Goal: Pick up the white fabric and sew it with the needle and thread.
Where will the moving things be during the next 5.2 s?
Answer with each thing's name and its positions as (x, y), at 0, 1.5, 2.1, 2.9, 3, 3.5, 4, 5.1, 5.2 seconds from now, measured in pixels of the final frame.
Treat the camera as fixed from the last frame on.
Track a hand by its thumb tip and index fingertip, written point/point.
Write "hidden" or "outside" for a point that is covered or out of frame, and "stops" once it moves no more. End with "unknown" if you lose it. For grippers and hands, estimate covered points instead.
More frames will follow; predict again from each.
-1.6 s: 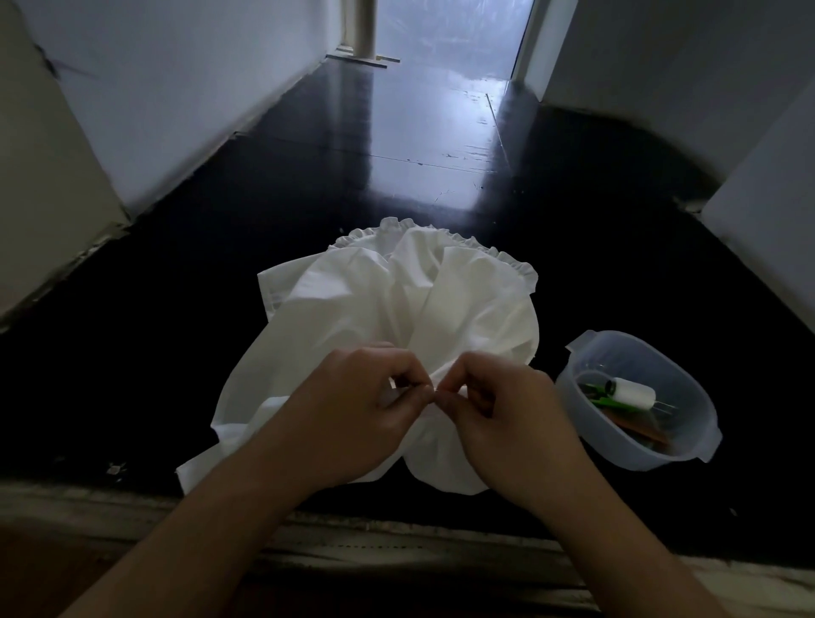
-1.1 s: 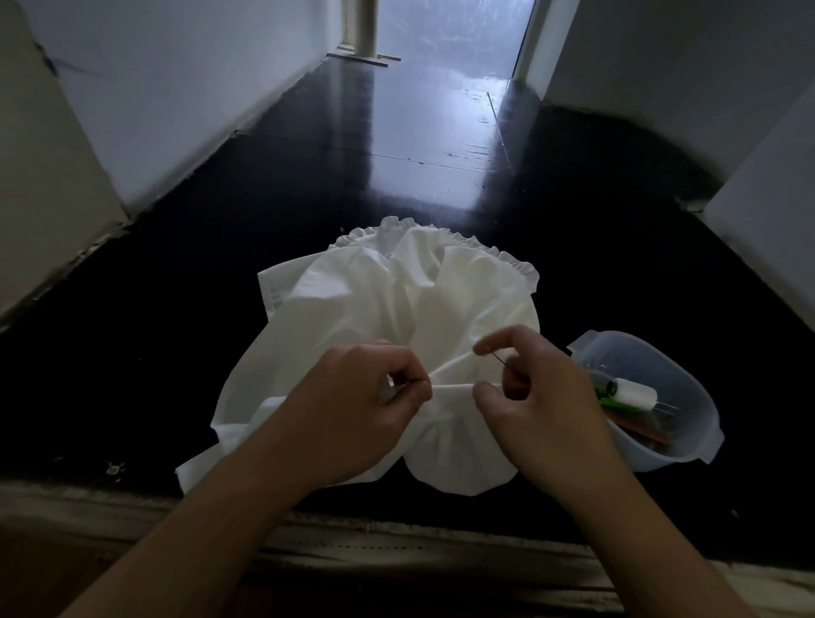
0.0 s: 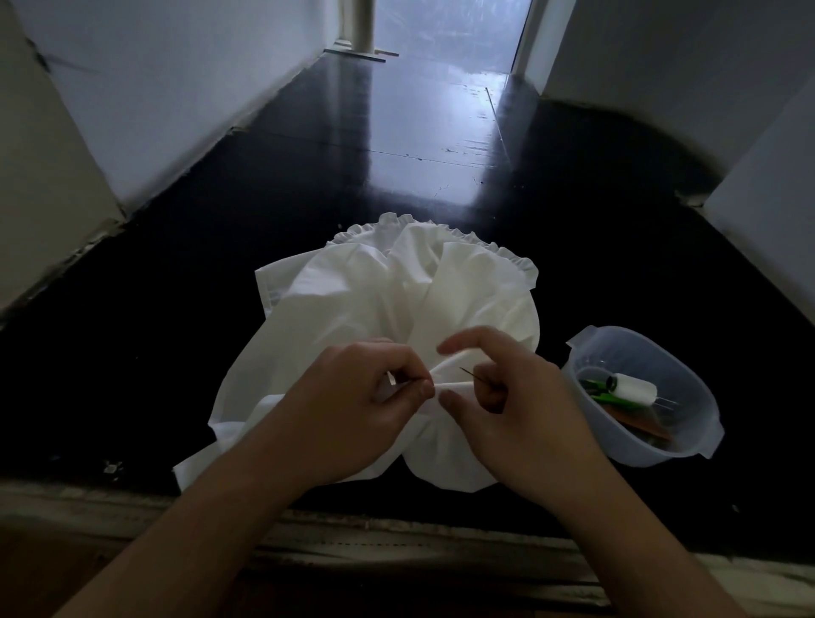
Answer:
left hand: (431, 386)/(435, 396) (421, 382)/(421, 365) (423, 367)/(432, 377) (414, 355)/(427, 360) (410, 351)/(424, 356) (410, 344)/(421, 353) (409, 343)/(420, 351) (434, 371)/(445, 378) (432, 370)/(445, 376)
right hand: (438, 391)/(441, 364) (463, 361)/(458, 382) (414, 393)/(428, 409) (430, 398)/(441, 424) (427, 409)/(440, 432) (405, 465)/(424, 478) (400, 467)/(414, 481) (458, 363)/(452, 375) (464, 360)/(456, 369)

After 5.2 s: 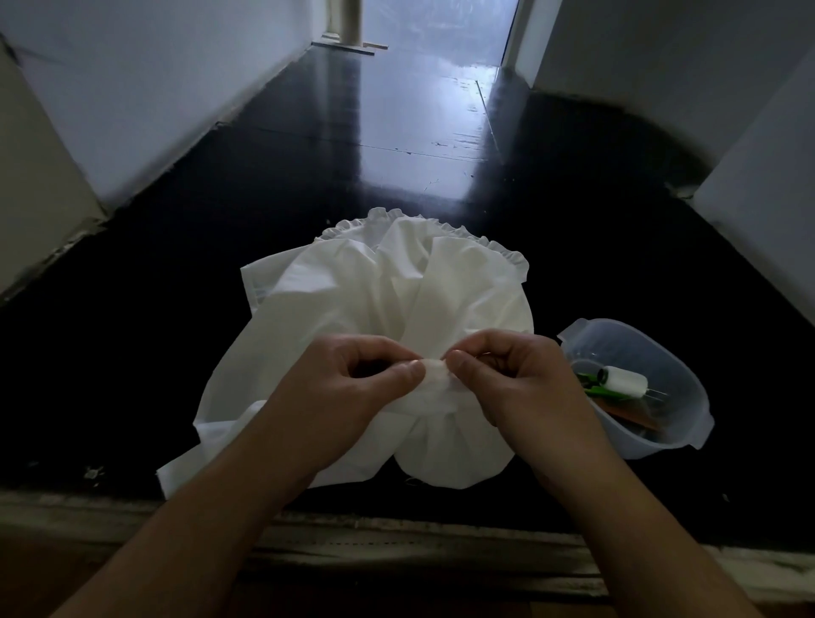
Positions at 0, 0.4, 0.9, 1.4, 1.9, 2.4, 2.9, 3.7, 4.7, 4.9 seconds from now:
sewing needle with white thread: hidden hidden hidden (519, 348) hidden hidden hidden hidden hidden (438, 369)
left hand: (419, 366)/(432, 372) (414, 360)/(428, 366) (420, 362)/(432, 372) (414, 359)/(428, 370) (413, 355)/(427, 363) (408, 350)/(421, 354) (411, 349)/(424, 352) (421, 360)/(435, 368) (418, 363)/(432, 368) (416, 362)/(428, 366)
right hand: (452, 355)/(444, 365) (479, 338)/(470, 352) (448, 353)/(448, 370) (487, 332)/(478, 355) (457, 353)/(462, 375) (416, 395)/(426, 419) (416, 388)/(419, 408) (452, 347)/(426, 343) (425, 372)/(436, 388) (437, 375)/(441, 390)

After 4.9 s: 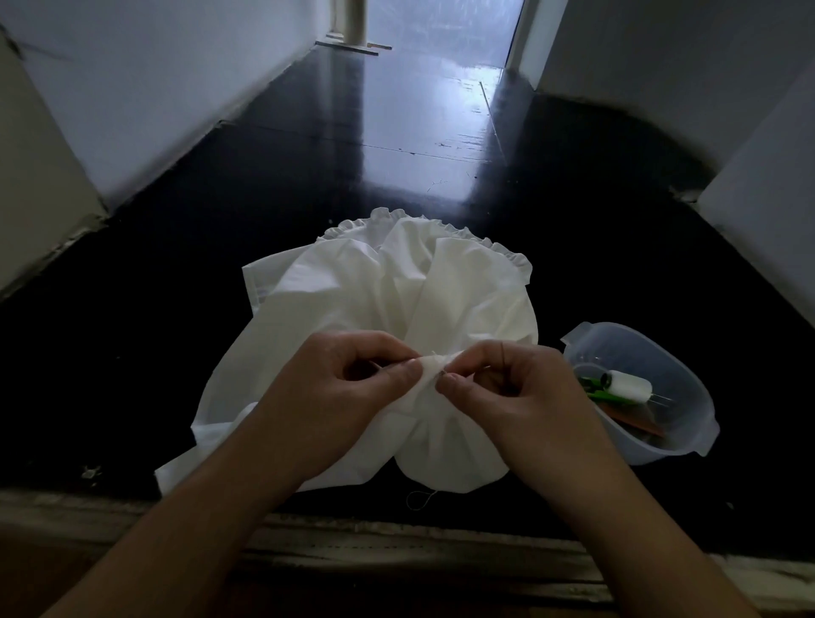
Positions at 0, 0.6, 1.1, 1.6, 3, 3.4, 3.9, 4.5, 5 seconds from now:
sewing needle with white thread: (442, 372) (492, 337) (438, 367) (440, 375) hidden hidden (441, 389) (443, 386) (436, 382)
left hand: (419, 365)/(431, 369) (415, 361)/(428, 366) (417, 365)/(431, 368) (422, 369)/(436, 376) (431, 385)/(433, 393) (431, 386)/(429, 398) stops
right hand: (441, 378)/(444, 393) (483, 346)/(470, 341) (447, 371)/(455, 396) (448, 367)/(448, 352) (446, 378)/(451, 389) (438, 380)/(442, 394) (445, 387)/(452, 407) (450, 397)/(452, 406) (440, 395)/(443, 404)

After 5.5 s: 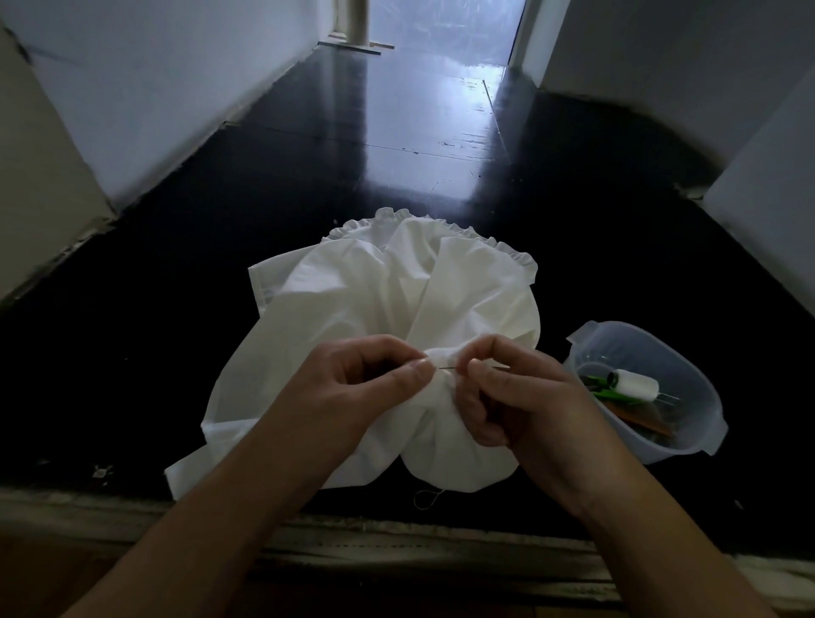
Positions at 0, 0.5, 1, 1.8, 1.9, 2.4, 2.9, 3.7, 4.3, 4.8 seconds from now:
sewing needle with white thread: (448, 368) (449, 368) (436, 370) (503, 330) (513, 325) (561, 296) hidden hidden hidden hidden
left hand: (425, 370)/(438, 383) (427, 367)/(438, 380) (431, 368)/(444, 383) (433, 378)/(436, 390) (442, 383)/(439, 397) (422, 373)/(430, 376) (449, 401)/(451, 405) (443, 392)/(438, 405) (437, 391)/(436, 402) (435, 388)/(436, 398)
right hand: (472, 376)/(462, 383) (466, 377)/(463, 393) (461, 371)/(454, 384) (432, 385)/(424, 378) (438, 385)/(434, 387) (533, 321)/(540, 325) (454, 402)/(457, 377) (439, 391)/(448, 402) (459, 388)/(448, 361) (486, 373)/(487, 385)

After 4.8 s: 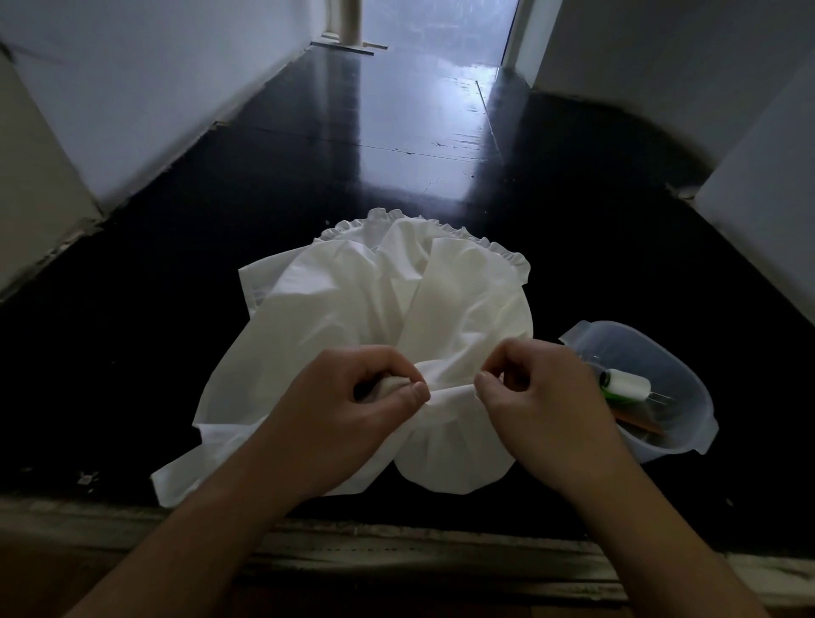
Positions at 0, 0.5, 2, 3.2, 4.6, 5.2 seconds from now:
left hand: (425, 390)/(426, 401) (422, 387)/(424, 396) (406, 370)/(410, 380) (413, 374)/(419, 377) (409, 385)/(403, 393) (420, 388)/(410, 392)
right hand: (477, 374)/(478, 386) (444, 386)/(454, 406) (470, 362)/(478, 382) (446, 368)/(445, 361) (442, 369)/(445, 388) (411, 381)/(419, 400)

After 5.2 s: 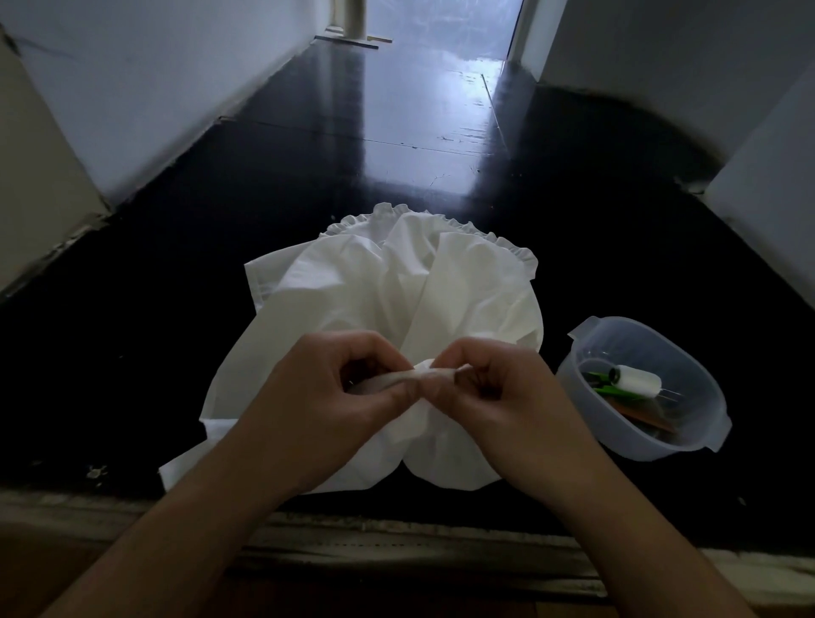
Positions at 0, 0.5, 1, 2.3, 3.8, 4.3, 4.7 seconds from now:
left hand: (430, 383)/(420, 387) (433, 392)/(427, 400) (416, 379)/(421, 397) (416, 374)/(433, 384) (425, 389)/(425, 404) stops
right hand: (420, 376)/(429, 395) (425, 385)/(428, 408) (447, 382)/(444, 388) (445, 390)/(450, 403) (440, 395)/(434, 407) (443, 399)/(450, 413) (445, 401)/(452, 415)

